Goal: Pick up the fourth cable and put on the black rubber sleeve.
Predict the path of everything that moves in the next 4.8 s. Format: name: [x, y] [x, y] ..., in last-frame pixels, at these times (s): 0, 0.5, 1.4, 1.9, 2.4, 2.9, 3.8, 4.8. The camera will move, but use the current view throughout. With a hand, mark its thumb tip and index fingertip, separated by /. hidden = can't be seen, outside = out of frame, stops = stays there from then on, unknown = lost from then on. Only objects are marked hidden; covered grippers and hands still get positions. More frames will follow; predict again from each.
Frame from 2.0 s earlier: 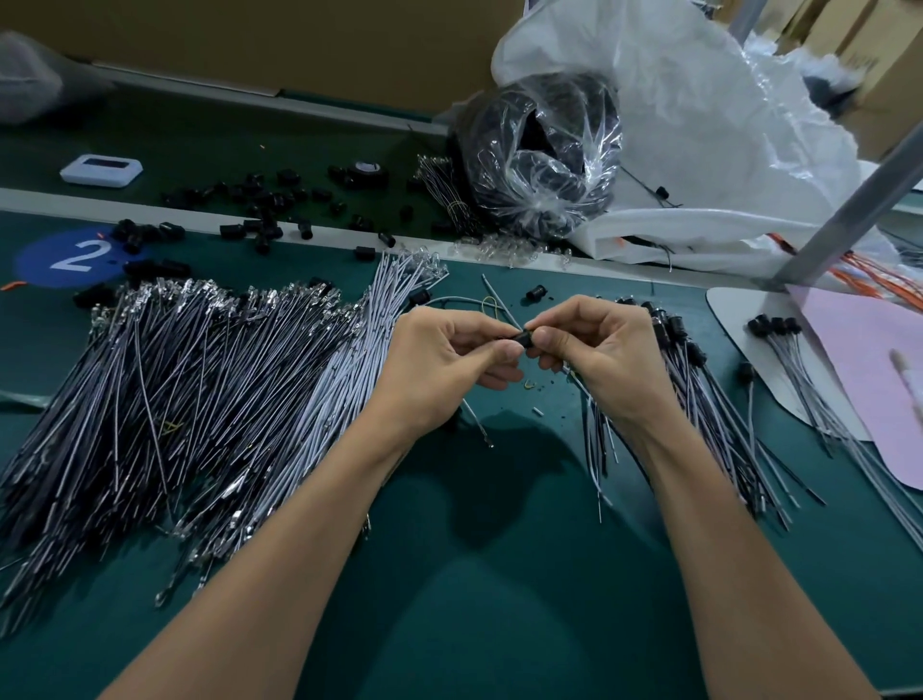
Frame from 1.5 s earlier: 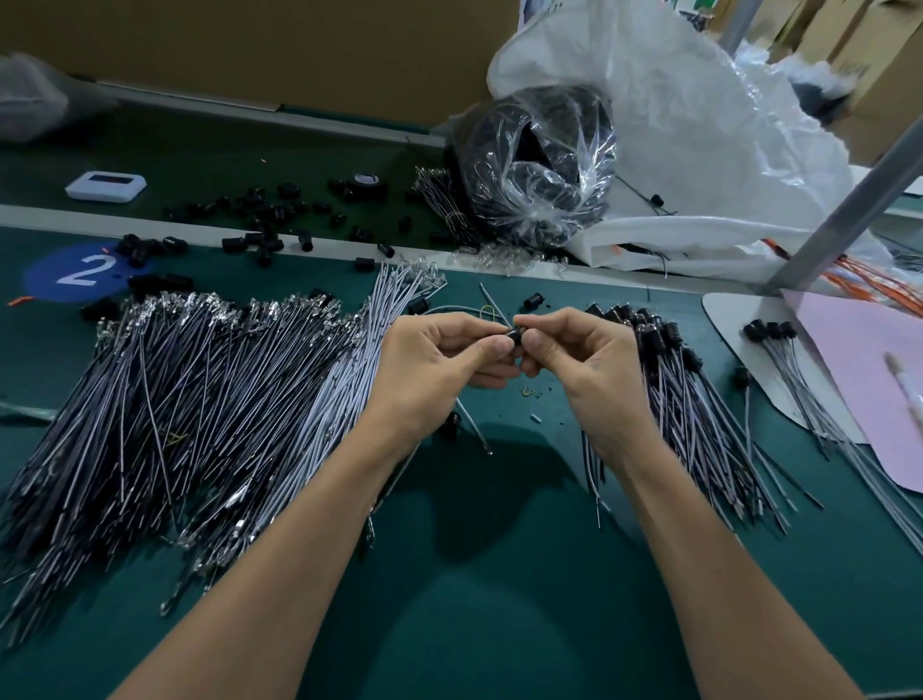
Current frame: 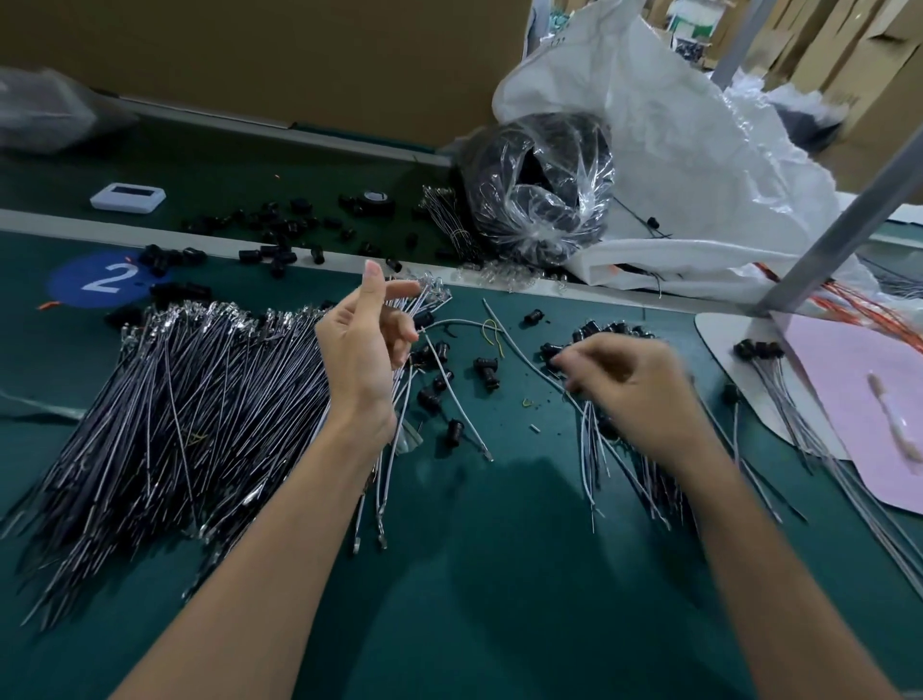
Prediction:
light gray wire: hidden [449, 338] [497, 326] [535, 334] [523, 333] [511, 352] [509, 365] [539, 317]
dark gray wire: hidden hidden hidden [493, 330] [531, 394] [500, 358] [506, 383] [529, 320]
left hand: [375, 267]/[421, 290] [366, 269]/[410, 295] [317, 376]/[299, 383] [466, 326]/[491, 320] [481, 365]/[515, 305] [489, 314]/[479, 294] [492, 322]/[490, 314] [469, 368]/[490, 333]
right hand: [560, 358]/[551, 363] [460, 359]/[468, 376] [506, 353]/[504, 358] [531, 342]/[527, 346] [513, 353]/[507, 356] [502, 364]/[504, 363] [497, 362]/[495, 361] [546, 338]/[546, 328]

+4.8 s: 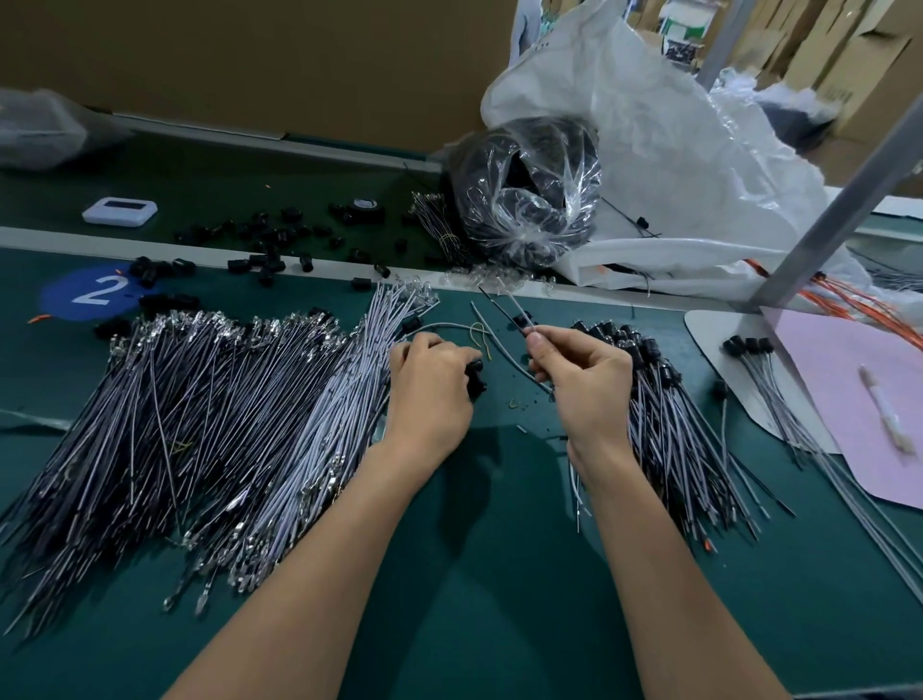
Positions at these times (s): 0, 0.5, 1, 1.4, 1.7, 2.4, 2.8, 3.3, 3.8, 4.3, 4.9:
light gray wire: [522, 318] [507, 320] [509, 324] [512, 325] [515, 325] [509, 343] [504, 343] [499, 346] [497, 346] [500, 351] [456, 321]
dark gray wire: [512, 320] [500, 333] [499, 335] [500, 335] [504, 336] [505, 347] [485, 334] [482, 334] [494, 346] [497, 354] [449, 318]
black rubber sleeve: [475, 369] [443, 313] [451, 318] [456, 321] [465, 326] [489, 337] [447, 316] [444, 314] [478, 338] [484, 342] [513, 349]
left hand: [456, 370]/[477, 335] [425, 313]/[454, 309] [435, 313]/[465, 311] [439, 315]/[470, 315] [448, 318]/[478, 321] [477, 333]/[481, 326] [436, 321]/[437, 303] [432, 319]/[433, 294] [464, 333]/[470, 315] [473, 332]/[482, 330] [388, 295]/[396, 291]
right hand: [530, 338]/[529, 328] [520, 341]/[522, 331] [519, 341]/[521, 329] [524, 341]/[523, 330] [528, 339]/[528, 328] [507, 345]/[506, 335] [513, 348]/[508, 347] [510, 355]/[505, 354] [503, 352]/[501, 350] [487, 355]/[500, 330] [499, 356]/[508, 346]

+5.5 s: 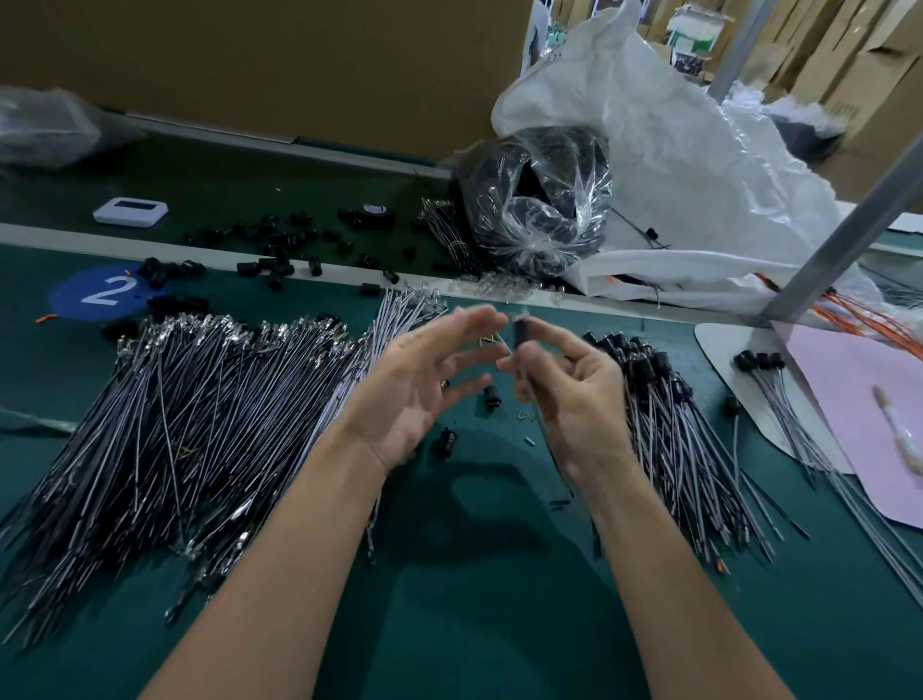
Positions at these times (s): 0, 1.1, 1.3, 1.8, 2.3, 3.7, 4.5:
light gray wire: [537, 401] [516, 414] [517, 416] [522, 413] [513, 400] [511, 365] [500, 360]
dark gray wire: [537, 404] [516, 418] [517, 420] [522, 418] [513, 403] [511, 365] [500, 360]
black rubber sleeve: [522, 333] [486, 344] [487, 344] [493, 342] [489, 348] [507, 333] [495, 321]
left hand: [466, 316]/[494, 313] [474, 313]/[485, 298] [471, 315]/[481, 304] [488, 323]/[489, 313] [482, 327]/[481, 329] [521, 356]/[522, 321] [514, 345]/[507, 312]
right hand: [525, 350]/[519, 329] [485, 368]/[488, 366] [485, 368]/[489, 365] [494, 362]/[494, 360] [491, 364]/[492, 356] [502, 353]/[502, 368] [487, 362]/[494, 383]

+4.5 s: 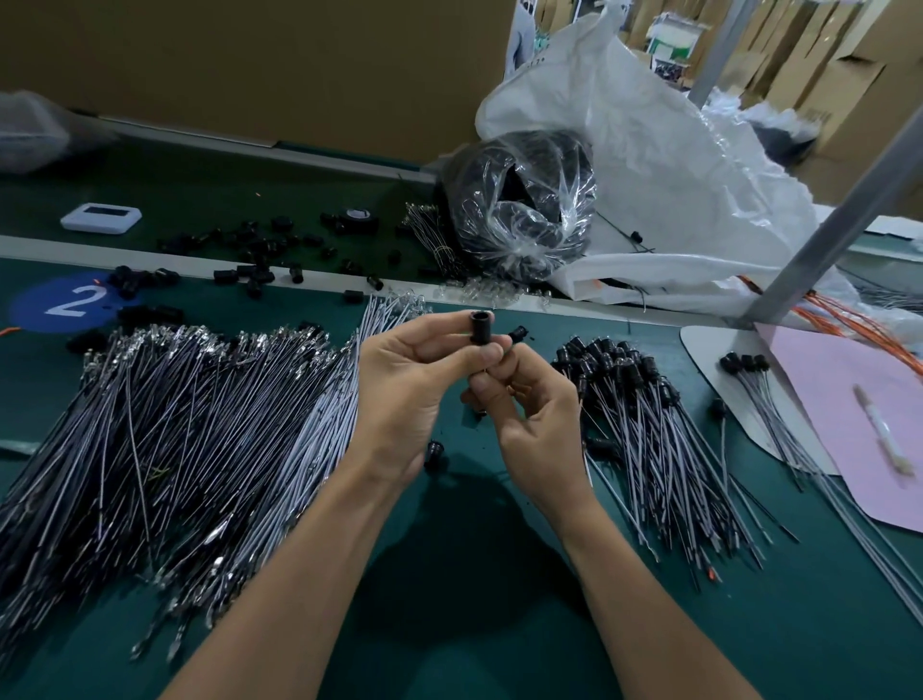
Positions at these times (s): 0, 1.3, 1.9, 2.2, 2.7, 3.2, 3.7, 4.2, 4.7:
light gray wire: [486, 368] [418, 446] [384, 495] hidden hidden hidden [655, 417] hidden hidden
dark gray wire: [486, 368] [410, 453] [379, 500] hidden hidden hidden [655, 420] hidden hidden
black rubber sleeve: [480, 329] [473, 349] [488, 371] [496, 380] [505, 388] [503, 385] [737, 330] hidden hidden
left hand: [500, 354]/[492, 319] [472, 364]/[473, 355] [487, 396]/[493, 367] [495, 402]/[504, 368] [496, 403]/[503, 386] [496, 394]/[506, 374] [405, 303]/[440, 332] [358, 293]/[416, 329] [322, 295]/[357, 303]
right hand: [473, 370]/[480, 392] [491, 305]/[503, 303] [498, 361]/[501, 351] [505, 372]/[507, 361] [518, 386]/[511, 373] [505, 391]/[501, 372] [769, 305]/[745, 320] [655, 326]/[651, 325] [444, 383]/[452, 379]

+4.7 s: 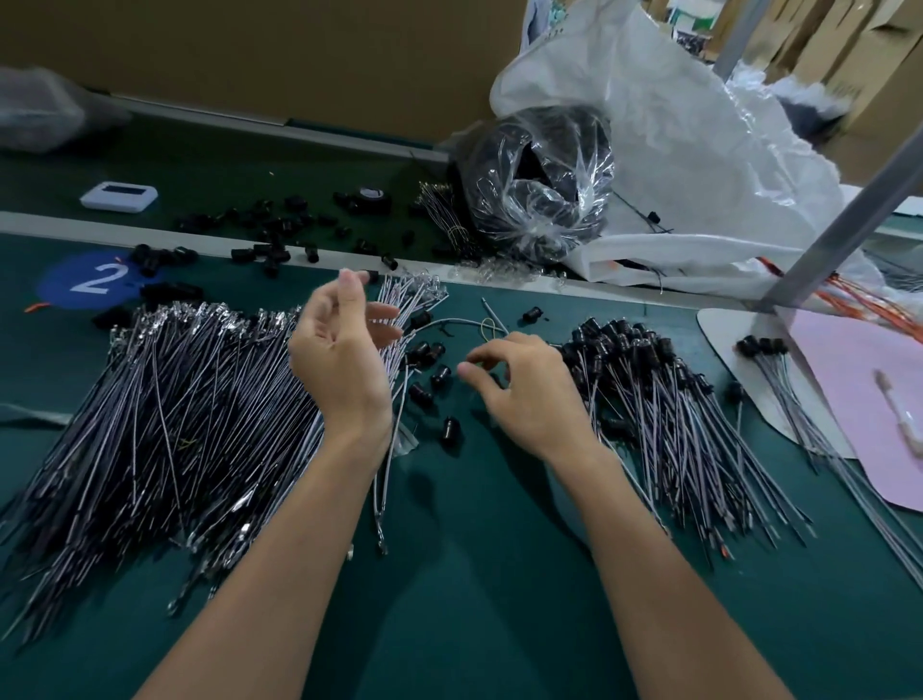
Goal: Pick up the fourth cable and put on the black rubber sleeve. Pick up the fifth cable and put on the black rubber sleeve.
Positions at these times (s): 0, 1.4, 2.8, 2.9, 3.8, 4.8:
light gray wire: hidden [510, 412] [508, 331] [510, 331] [510, 315] [494, 325]
dark gray wire: hidden hidden [505, 350] [507, 351] [497, 315] [478, 326]
black rubber sleeve: [450, 432] [450, 432] hidden hidden hidden [446, 307]
left hand: [340, 274]/[374, 282] [316, 331]/[319, 318] [501, 399]/[535, 400] [504, 402]/[533, 407] [493, 424]/[479, 397] [432, 311]/[434, 295]
right hand: [459, 363]/[467, 359] [513, 339]/[512, 316] [497, 331]/[485, 335] [498, 328]/[487, 332] [507, 336]/[500, 341] [493, 343]/[496, 345]

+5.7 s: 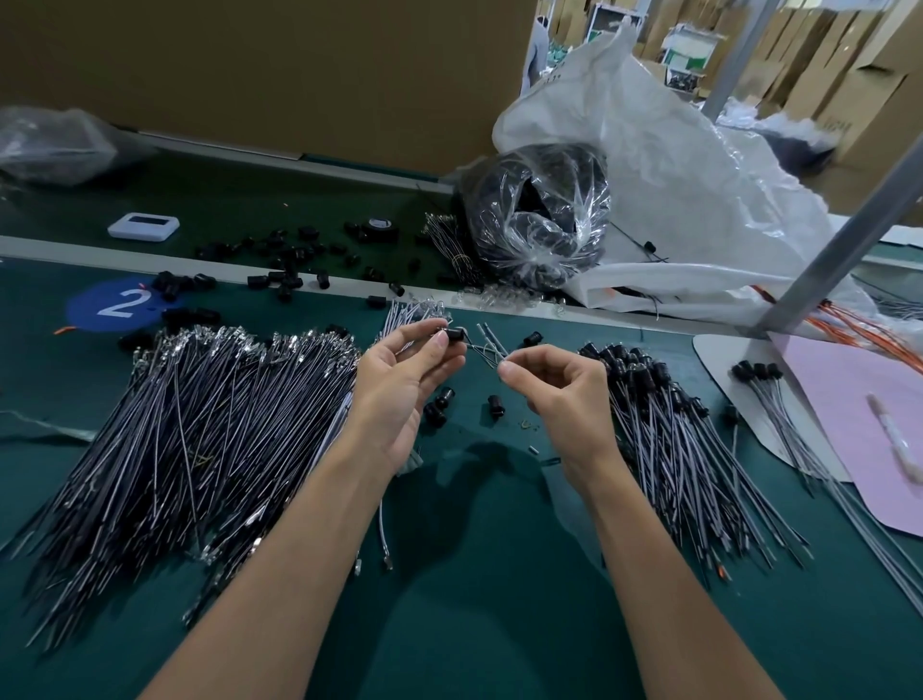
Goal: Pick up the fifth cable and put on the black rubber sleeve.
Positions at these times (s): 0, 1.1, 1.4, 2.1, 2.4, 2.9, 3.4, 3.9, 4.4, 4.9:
light gray wire: [496, 348] [508, 339] [495, 343] [491, 347] [488, 344] [482, 360] [488, 368] [486, 362] [490, 357] [495, 357]
dark gray wire: [483, 349] [496, 351] [495, 355] [488, 361] [489, 366] [476, 361] [500, 410] [482, 365] [487, 364] [494, 360]
black rubber sleeve: [454, 335] [473, 343] [481, 351] [483, 357] [474, 353] [449, 339] [464, 347] [464, 346] [475, 354] [481, 351]
left hand: [443, 338]/[446, 326] [465, 349]/[467, 332] [474, 357]/[480, 339] [485, 360]/[488, 340] [465, 341]/[471, 333] [437, 332]/[435, 318] [456, 336]/[452, 322] [455, 336]/[453, 323] [468, 343]/[465, 333] [470, 343]/[477, 346]
right hand: [497, 365]/[500, 367] [509, 350]/[511, 356] [497, 357]/[496, 361] [485, 366]/[495, 372] [489, 361]/[493, 368] [485, 374]/[491, 375] [491, 366]/[490, 374] [489, 369]/[492, 373] [491, 364]/[490, 365] [497, 357]/[497, 361]

